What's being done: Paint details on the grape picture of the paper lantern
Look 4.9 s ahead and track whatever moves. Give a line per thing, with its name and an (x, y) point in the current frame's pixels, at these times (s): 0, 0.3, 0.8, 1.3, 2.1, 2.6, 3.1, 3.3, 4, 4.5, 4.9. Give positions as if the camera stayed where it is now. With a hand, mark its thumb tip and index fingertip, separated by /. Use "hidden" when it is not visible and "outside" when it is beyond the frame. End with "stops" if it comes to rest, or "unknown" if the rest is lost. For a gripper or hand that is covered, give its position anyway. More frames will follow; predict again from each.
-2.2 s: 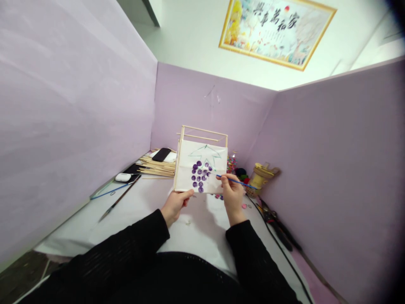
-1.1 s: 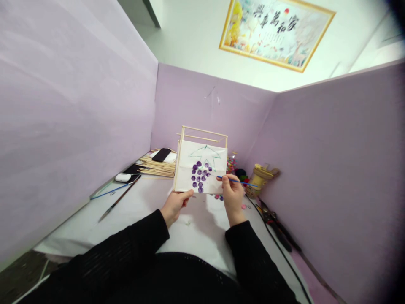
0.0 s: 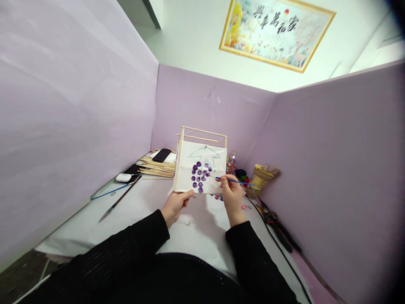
blue-handled paintbrush: (234, 181) (232, 181) (237, 183) (242, 186) (231, 177) (228, 176) (231, 178) (229, 178) (227, 177) stops
right hand: (223, 177)/(221, 179) (221, 178)/(220, 180) (228, 178)/(225, 179) (225, 181)/(224, 179) (218, 175)/(216, 174) (217, 175)/(214, 174) (218, 176)/(215, 174) (217, 176)/(213, 174) stops

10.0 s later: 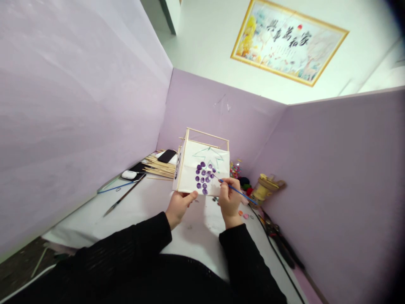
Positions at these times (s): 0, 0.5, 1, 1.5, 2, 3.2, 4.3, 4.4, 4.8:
blue-handled paintbrush: (235, 188) (234, 188) (233, 188) (233, 189) (230, 188) (230, 189) (235, 189) (235, 190) (252, 192)
right hand: (225, 183)/(222, 182) (224, 183)/(222, 182) (224, 184)/(221, 183) (223, 184)/(220, 183) (220, 183)/(218, 182) (222, 184)/(219, 183) (224, 182)/(223, 184) (224, 182)/(223, 184) (244, 182)/(242, 180)

